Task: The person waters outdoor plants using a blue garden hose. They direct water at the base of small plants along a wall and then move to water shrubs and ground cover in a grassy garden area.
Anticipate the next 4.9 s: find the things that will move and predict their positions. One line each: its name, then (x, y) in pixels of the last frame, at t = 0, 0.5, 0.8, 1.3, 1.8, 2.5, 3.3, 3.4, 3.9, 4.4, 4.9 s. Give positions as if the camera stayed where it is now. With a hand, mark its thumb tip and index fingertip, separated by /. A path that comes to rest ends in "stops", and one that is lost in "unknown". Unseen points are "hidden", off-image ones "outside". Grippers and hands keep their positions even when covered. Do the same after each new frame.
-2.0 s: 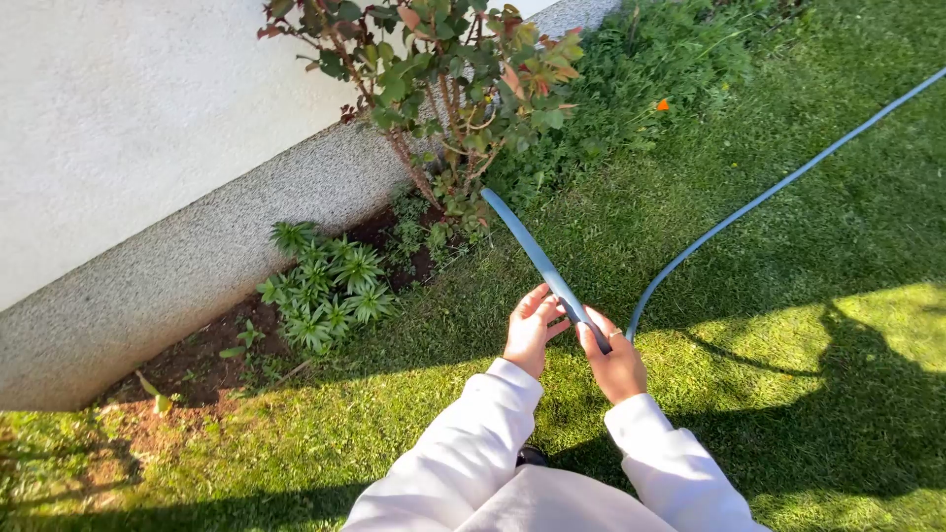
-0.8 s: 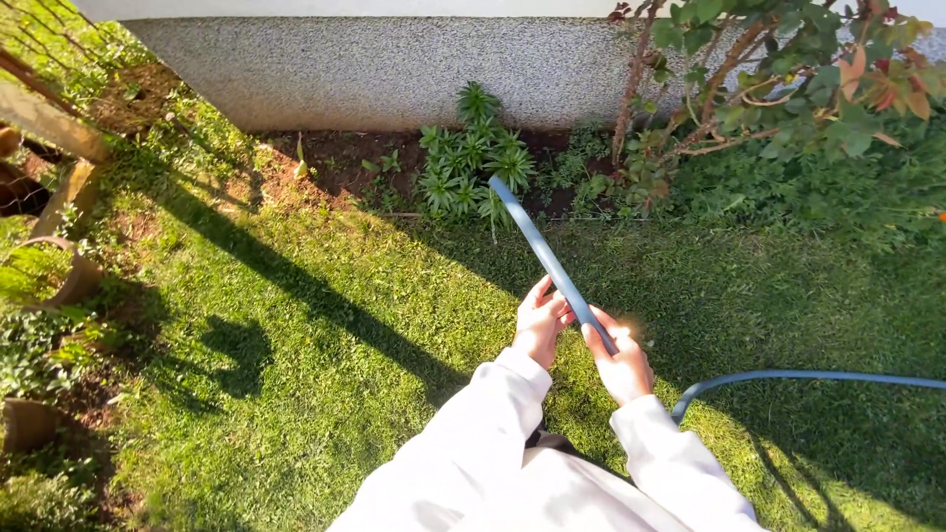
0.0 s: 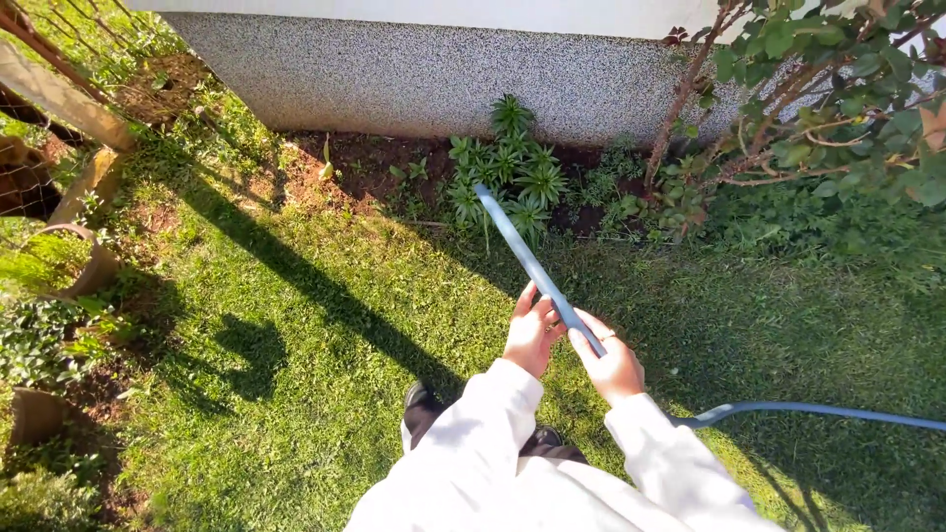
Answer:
blue garden hose: (556, 299) (491, 284) (496, 293) (465, 234) (394, 167) (293, 136) (338, 170) (342, 175) (364, 201) (370, 201) (392, 215)
left hand: (548, 298)/(535, 282) (489, 284)/(494, 273) (493, 283)/(500, 277) (470, 232)/(478, 231) (397, 157)/(397, 166) (302, 125)/(313, 128) (355, 162)/(364, 165) (359, 170)/(368, 172) (380, 198)/(388, 205) (380, 206)/(392, 209) (399, 216)/(408, 204)
right hand: (571, 327)/(575, 308) (501, 305)/(510, 296) (494, 310)/(514, 304) (454, 276)/(472, 268) (378, 199)/(386, 204) (268, 144)/(296, 164) (308, 167)/(331, 169) (310, 167)/(336, 167) (328, 192)/(359, 201) (340, 206)/(359, 195) (363, 225)/(389, 220)

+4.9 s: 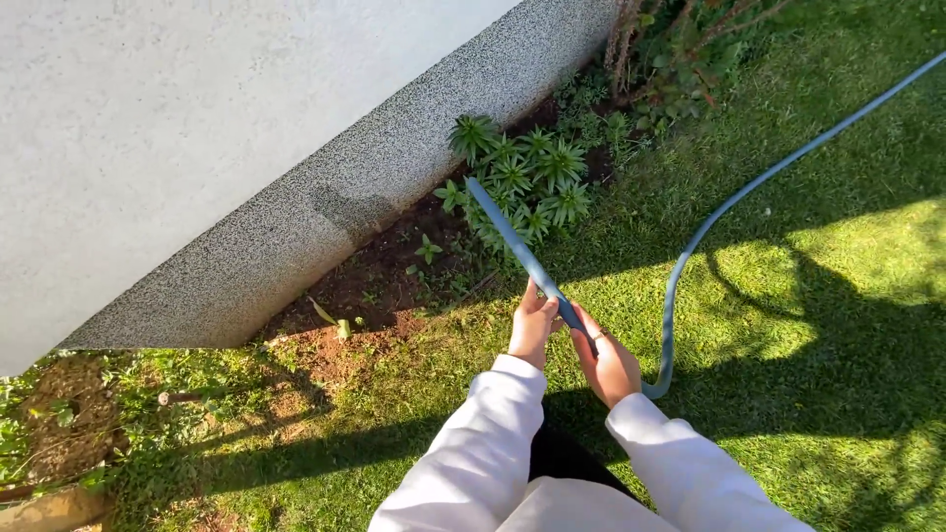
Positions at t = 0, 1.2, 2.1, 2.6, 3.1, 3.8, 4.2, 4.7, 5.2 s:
blue garden hose: (559, 300) (549, 238) (558, 187) (592, 204) (631, 230) (635, 271) (624, 278) (605, 283) (564, 284)
left hand: (558, 295)/(536, 278) (510, 254)/(517, 242) (425, 214)/(439, 210) (436, 216)/(449, 212) (465, 229)/(477, 224) (481, 254)/(490, 246) (480, 269)/(486, 259) (457, 294)/(462, 283) (430, 306)/(437, 294)
right hand: (571, 332)/(575, 306) (549, 263)/(559, 242) (550, 204)/(566, 188) (584, 218)/(600, 205) (626, 253)/(643, 239) (633, 288)/(645, 273) (624, 298)/(634, 280) (604, 303)/(613, 284) (565, 308)/(576, 291)

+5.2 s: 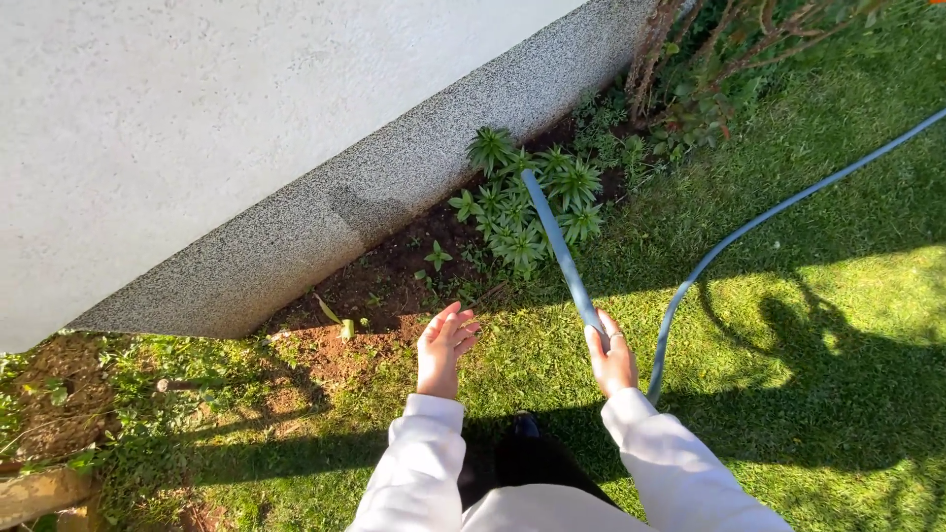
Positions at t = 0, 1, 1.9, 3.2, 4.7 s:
blue garden hose: (584, 303) (516, 316) (493, 348) (436, 297) (425, 340)
left hand: (451, 315)/(458, 304) (365, 356)/(371, 344) (433, 378)/(440, 368) (411, 327)/(417, 317) (373, 326)/(377, 330)
right hand: (584, 327)/(595, 311) (517, 333)/(527, 317) (497, 365)/(506, 349) (440, 311)/(442, 289) (444, 353)/(441, 333)

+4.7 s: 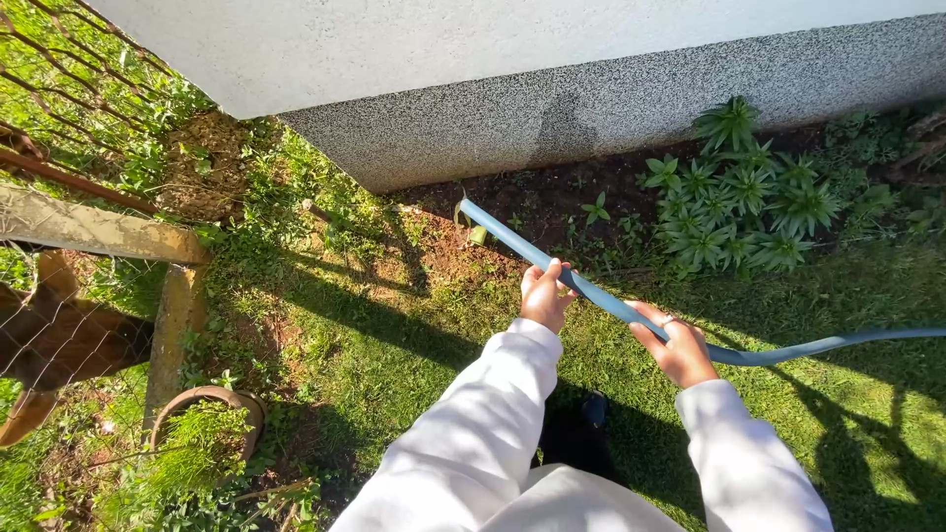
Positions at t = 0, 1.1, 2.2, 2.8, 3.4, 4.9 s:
blue garden hose: (608, 301) (641, 332) (652, 341) (690, 348) (717, 330) (771, 317)
left hand: (557, 260)/(551, 264) (598, 297)/(585, 299) (610, 308)/(600, 304) (653, 316)/(638, 311) (698, 320)/(683, 308) (762, 320)/(756, 311)
right hand: (632, 326)/(632, 304) (663, 362)/(668, 341) (675, 371)/(678, 352) (706, 377)/(713, 382) (737, 357)/(730, 337) (769, 346)/(776, 331)

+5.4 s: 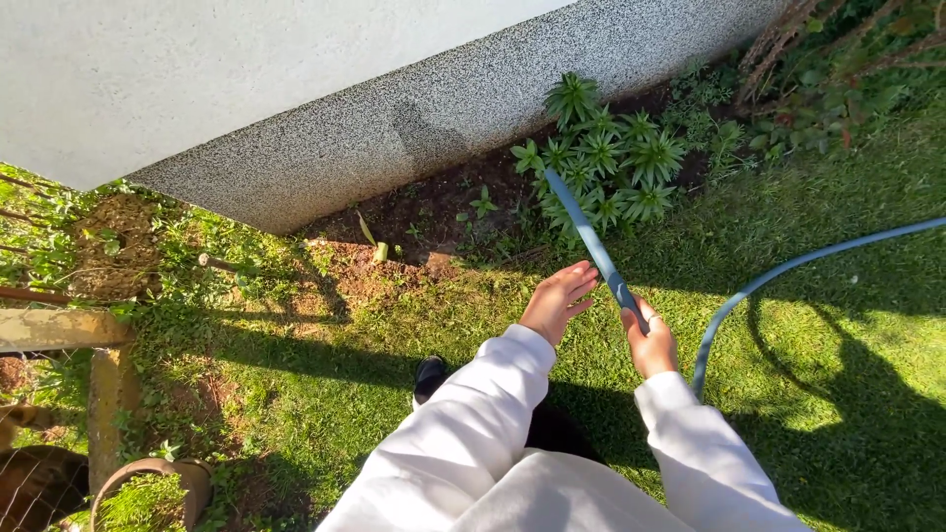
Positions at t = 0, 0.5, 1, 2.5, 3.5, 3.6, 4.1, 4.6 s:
blue garden hose: (615, 281) (622, 274) (622, 242) (667, 148) (756, 105) (764, 100) (792, 98) (792, 131)
left hand: (582, 267)/(588, 263) (576, 272)/(583, 267) (561, 274)/(566, 266) (576, 169)/(586, 166) (696, 169)/(697, 168) (707, 176)/(702, 171) (759, 172)/(754, 176) (754, 200)/(751, 222)
right hand: (617, 313)/(630, 301) (623, 296)/(635, 284) (616, 259)/(627, 245) (661, 164)/(677, 165) (755, 117)/(758, 126) (763, 111)/(765, 120) (789, 102)/(785, 115) (793, 133)/(781, 145)

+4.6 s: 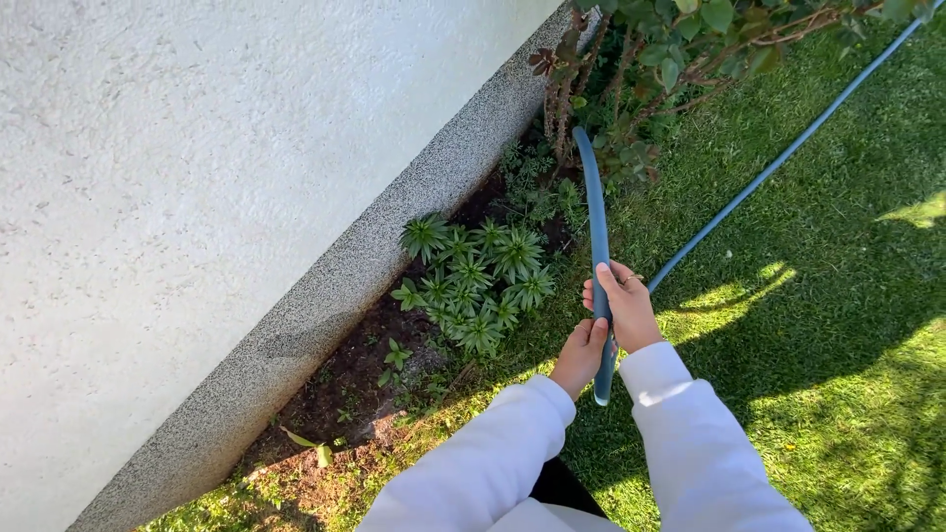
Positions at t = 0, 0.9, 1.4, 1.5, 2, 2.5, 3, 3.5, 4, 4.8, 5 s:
blue garden hose: (600, 251) (633, 274) (648, 300) (645, 302) (639, 279) (639, 249) (656, 202) (643, 199) (616, 206) (595, 201) (604, 212)
left hand: (604, 319)/(613, 334) (636, 303)/(642, 319) (643, 354)/(639, 364) (624, 348)/(626, 355) (536, 291)/(548, 291) (499, 268)/(513, 269) (525, 223)/(538, 228) (570, 200)/(582, 208) (612, 188)/(606, 181) (602, 208)/(584, 197) (609, 219)/(593, 207)
right hand: (600, 264)/(599, 263) (631, 290)/(627, 289) (649, 319)/(650, 317) (648, 321)/(647, 319) (639, 295)/(642, 293) (639, 264)/(641, 260) (655, 215)/(650, 218) (641, 212)/(635, 218) (613, 225)/(608, 229) (596, 246)/(592, 247) (604, 251)/(601, 254)

